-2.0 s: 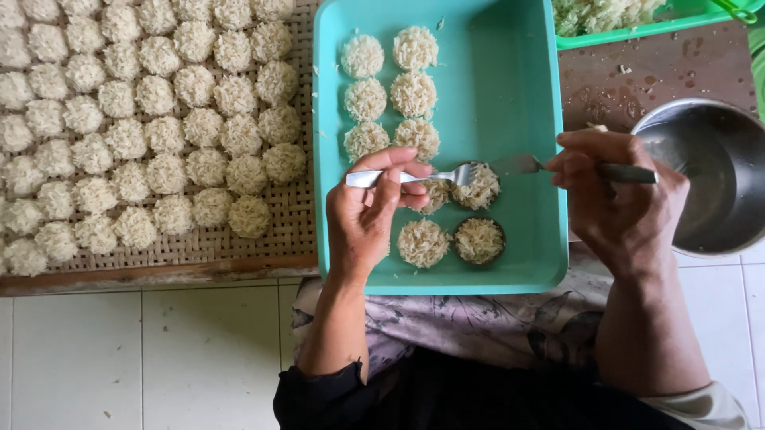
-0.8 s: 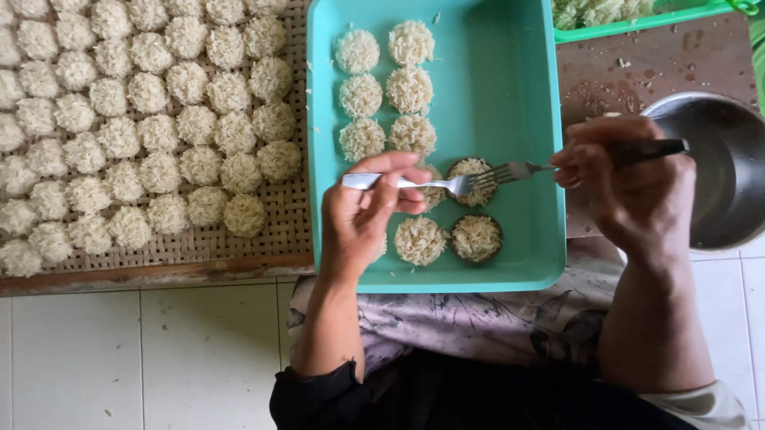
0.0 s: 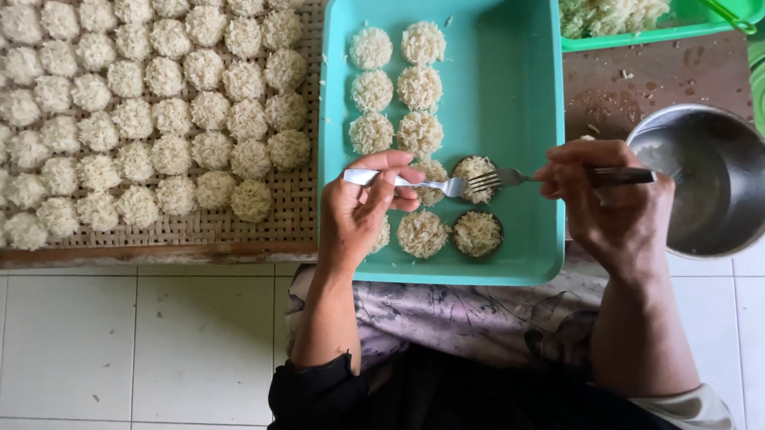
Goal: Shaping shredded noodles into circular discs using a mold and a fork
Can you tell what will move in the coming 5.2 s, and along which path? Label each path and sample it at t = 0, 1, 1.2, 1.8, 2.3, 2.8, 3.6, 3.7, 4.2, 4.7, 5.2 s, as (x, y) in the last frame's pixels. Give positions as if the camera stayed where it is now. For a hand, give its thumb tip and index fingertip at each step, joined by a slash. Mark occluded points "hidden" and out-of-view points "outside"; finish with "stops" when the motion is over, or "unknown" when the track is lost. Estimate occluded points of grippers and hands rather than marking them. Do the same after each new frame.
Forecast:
silver metal fork: (408, 183) (384, 176) (390, 174) (400, 174) (394, 179) (396, 180) (412, 181) (418, 182) (406, 180) (391, 173) (392, 177)
silver metal fork: (559, 177) (574, 171) (561, 168) (548, 170) (552, 168) (573, 173) (567, 174) (567, 174) (577, 161) (573, 167) (551, 160)
left hand: (393, 176)/(405, 158) (371, 172)/(381, 149) (377, 171)/(386, 148) (391, 170)/(400, 150) (382, 173)/(392, 153) (384, 174)/(396, 155) (397, 176)/(409, 155) (403, 177)/(414, 156) (393, 174)/(404, 153) (379, 167)/(388, 144) (382, 171)/(395, 150)
right hand: (565, 158)/(565, 157) (574, 155)/(568, 147) (561, 147)/(564, 142) (539, 172)/(552, 149) (558, 150)/(559, 145) (575, 160)/(571, 152) (573, 159)/(572, 152) (572, 158)/(571, 152) (582, 144)/(582, 138) (584, 144)/(581, 139) (557, 146)/(558, 140)

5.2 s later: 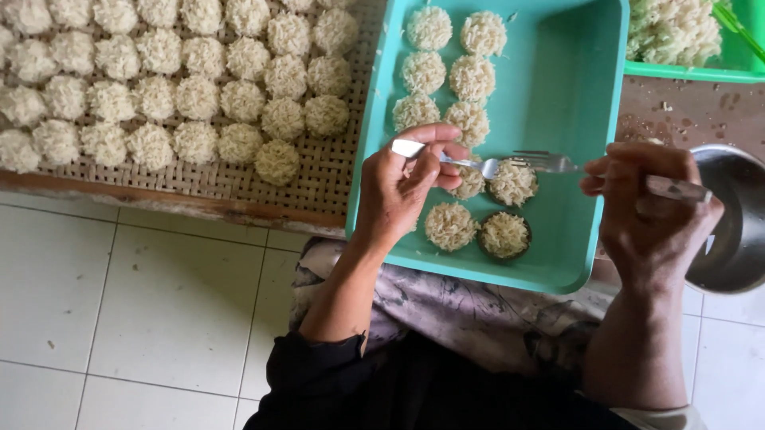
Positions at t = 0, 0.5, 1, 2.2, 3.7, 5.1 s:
silver metal fork: (446, 159) (440, 159) (427, 150) (430, 149) (450, 154) (485, 170)
silver metal fork: (604, 173) (580, 185) (586, 193) (606, 192) (619, 174) (642, 181)
left hand: (439, 150)/(453, 132) (433, 147)/(447, 127) (416, 139)/(432, 121) (421, 142)/(434, 121) (441, 147)/(455, 126) (480, 163)/(492, 147)
right hand: (612, 160)/(617, 154) (589, 174)/(592, 165) (595, 177)/(599, 171) (598, 179)/(616, 167) (625, 154)/(629, 154) (629, 190)/(649, 181)

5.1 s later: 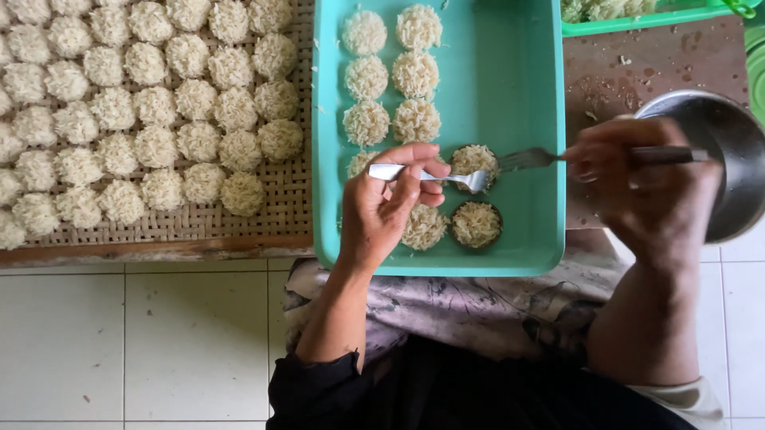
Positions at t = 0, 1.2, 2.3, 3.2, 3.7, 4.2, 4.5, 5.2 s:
silver metal fork: (429, 177) (405, 221) (417, 221) (423, 234) (400, 243) (408, 245) (414, 245) (406, 222)
silver metal fork: (595, 156) (556, 208) (578, 207) (576, 233) (549, 229) (555, 239) (570, 239) (568, 234)
left hand: (420, 172)/(433, 152) (388, 220)/(395, 193) (401, 219)/(406, 195) (407, 232)/(414, 207) (386, 242)/(389, 216) (392, 247)/(396, 218) (399, 247)/(404, 218) (395, 224)/(396, 195)
right hand: (585, 168)/(601, 156) (562, 206)/(563, 199) (579, 196)/(583, 194) (578, 225)/(587, 217) (541, 224)/(552, 216) (552, 233)/(558, 225) (577, 231)/(581, 228) (569, 231)/(581, 225)

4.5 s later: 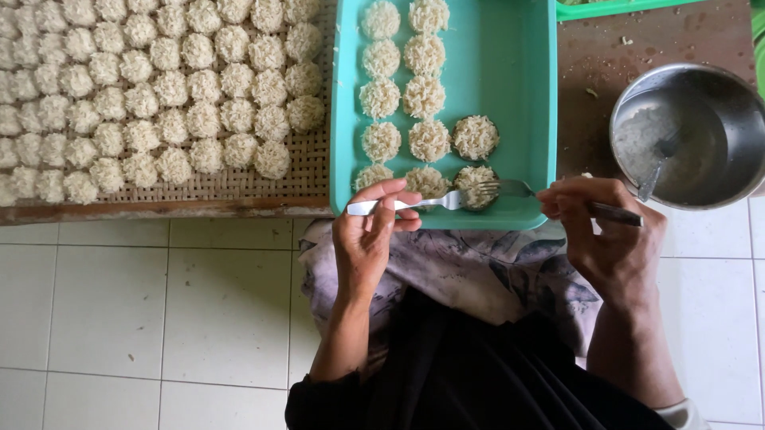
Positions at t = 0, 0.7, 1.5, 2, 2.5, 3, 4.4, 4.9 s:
silver metal fork: (408, 204) (401, 185) (402, 191) (402, 192) (386, 195) (367, 194) (380, 202) (380, 204)
silver metal fork: (553, 199) (553, 197) (540, 189) (534, 187) (542, 158) (497, 169) (479, 178) (501, 173)
left hand: (393, 204)/(400, 181) (390, 184)/(393, 161) (388, 188)/(395, 168) (390, 190)/(396, 170) (370, 193)/(378, 171) (345, 194)/(350, 173) (368, 201)/(375, 179) (366, 204)/(374, 180)
right hand: (561, 192)/(563, 187) (555, 195)/(564, 186) (539, 188)/(542, 179) (528, 187)/(535, 175) (527, 142)/(532, 149) (488, 158)/(495, 152) (468, 174)/(467, 162) (494, 169)/(496, 156)

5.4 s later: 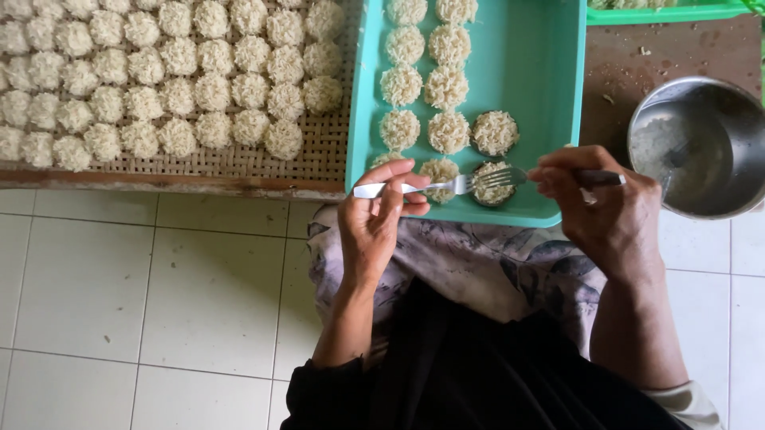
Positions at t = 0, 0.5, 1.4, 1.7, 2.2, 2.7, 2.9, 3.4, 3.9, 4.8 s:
silver metal fork: (414, 188) (430, 183) (428, 174) (427, 175) (444, 174) (427, 160) (471, 158) (412, 62) (391, 58) (394, 49)
silver metal fork: (547, 177) (568, 178) (572, 170) (568, 173) (581, 173) (605, 170) (566, 138) (421, 65) (390, 74) (379, 66)
metal ring mold: (493, 184) (493, 184) (493, 184) (493, 184) (493, 184) (493, 184) (493, 184) (493, 184) (486, 187) (514, 64)
left hand: (400, 184)/(407, 163) (417, 182)/(425, 160) (418, 169)/(422, 149) (418, 171)/(422, 149) (433, 169)/(439, 147) (416, 157)/(423, 133) (473, 152)/(483, 116) (417, 58)/(427, 44) (386, 54)/(393, 38) (371, 44)/(390, 37)
right hand: (543, 170)/(551, 163) (567, 167)/(571, 162) (574, 162)/(577, 160) (566, 168)/(573, 163) (580, 173)/(586, 166) (587, 169)/(595, 162) (556, 166)/(561, 154) (520, 170)/(496, 155) (507, 182)/(468, 169) (529, 40)/(524, 39)

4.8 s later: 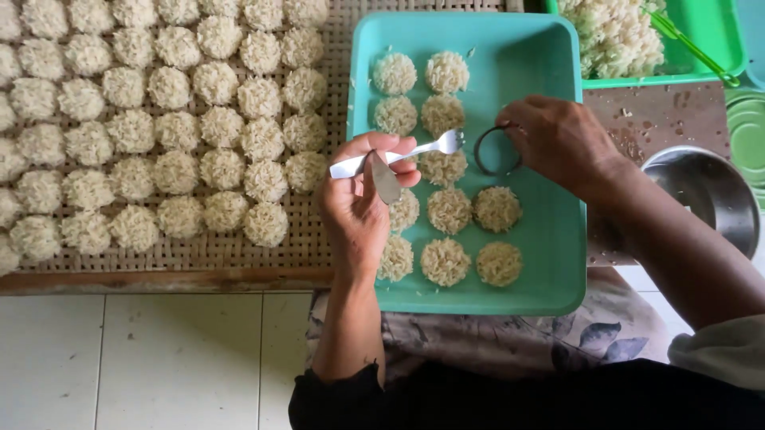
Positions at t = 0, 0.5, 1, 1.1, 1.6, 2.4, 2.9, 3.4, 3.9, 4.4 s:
silver metal fork: (398, 155) (400, 153) (401, 161) (402, 160) (406, 161) (406, 160) (409, 158) (394, 162) (381, 161) (387, 150)
silver metal fork: (381, 172) (388, 169) (392, 176) (394, 176) (398, 175) (396, 173) (401, 171) (391, 169) (381, 164) (375, 161)
metal ring mold: (500, 150) (491, 159) (491, 159) (491, 159) (491, 159) (492, 170) stops
metal ring mold: (496, 209) (496, 209) (497, 212) (498, 213) (501, 220) (502, 220) (502, 220) (495, 220) (492, 219) (506, 93)
left hand: (371, 149)/(394, 143) (392, 155)/(398, 138) (392, 161)/(401, 144) (394, 160)/(401, 144) (398, 160)/(404, 145) (385, 155)/(408, 148) (392, 153)/(412, 146) (378, 154)/(397, 143) (370, 160)/(384, 143) (365, 146)/(386, 134)
right hand: (512, 128)/(508, 127) (538, 148)/(522, 147) (527, 194)/(510, 186) (527, 194)/(513, 188) (528, 203)/(512, 195) (516, 184)/(495, 191) (512, 216)/(518, 191) (477, 235)/(492, 184) (481, 234)/(503, 187) (486, 105)/(510, 59)

